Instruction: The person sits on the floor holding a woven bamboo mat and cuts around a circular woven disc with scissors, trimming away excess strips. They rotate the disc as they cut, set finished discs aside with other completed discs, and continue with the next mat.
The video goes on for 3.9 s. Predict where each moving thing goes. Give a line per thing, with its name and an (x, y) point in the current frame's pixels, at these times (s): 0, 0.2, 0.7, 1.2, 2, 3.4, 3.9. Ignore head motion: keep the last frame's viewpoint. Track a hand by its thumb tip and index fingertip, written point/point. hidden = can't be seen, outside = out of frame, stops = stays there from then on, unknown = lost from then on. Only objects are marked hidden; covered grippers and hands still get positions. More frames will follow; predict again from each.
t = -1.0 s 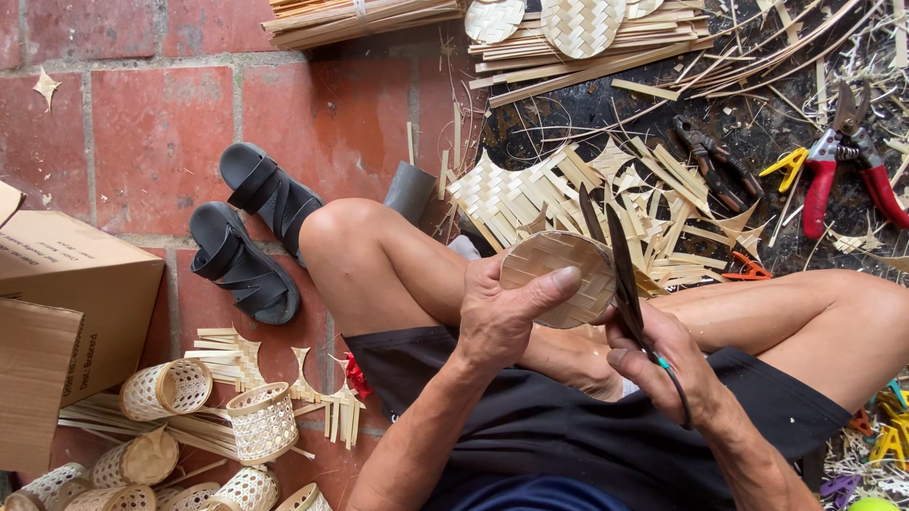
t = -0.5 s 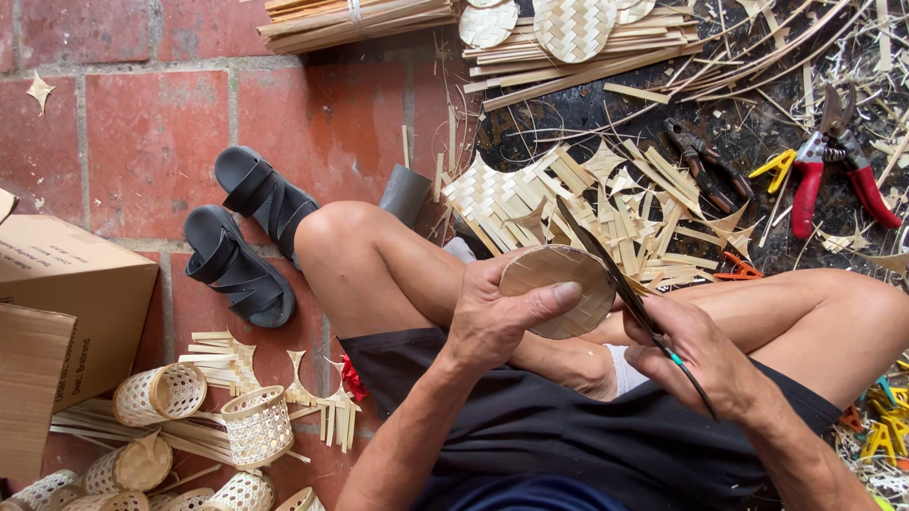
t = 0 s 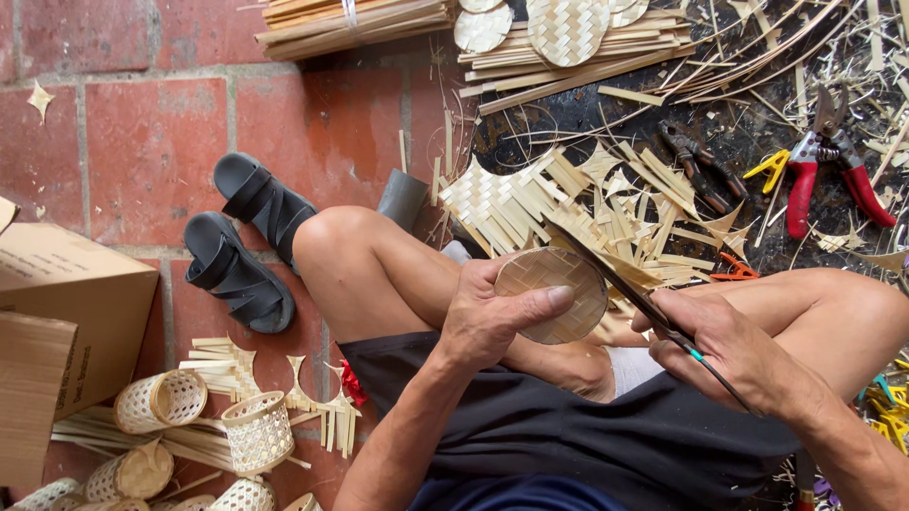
large metal scissors: (656, 315) (689, 292) (726, 230) (858, 247) (875, 274) (860, 302) (830, 212)
round woven bamboo disc: (551, 295) (546, 288) (582, 260) (705, 218) (752, 264) (736, 290) (708, 241)
round woven bamboo disc: hidden hidden (532, 252) (582, 172) (591, 21) stops
woven bamboo mat with circular cutouts: (500, 203) (500, 203) (500, 203) (500, 203) (565, 227) (420, 197) (384, 170)
small fringed bamboo mat offcut: hidden hidden hidden hidden hidden (209, 193) (245, 206)
left hand: (560, 296)/(572, 272) (556, 291)/(568, 268) (556, 246)/(573, 244) (575, 120)/(582, 147) (550, 176)/(510, 144) (219, 239)/(163, 207) (432, 221)/(427, 202)
right hand: (655, 347)/(638, 318) (667, 322)/(656, 292) (618, 272)/(639, 234) (741, 233)/(765, 220) (788, 267)/(798, 258) (773, 282)/(793, 275) (742, 219)/(750, 212)

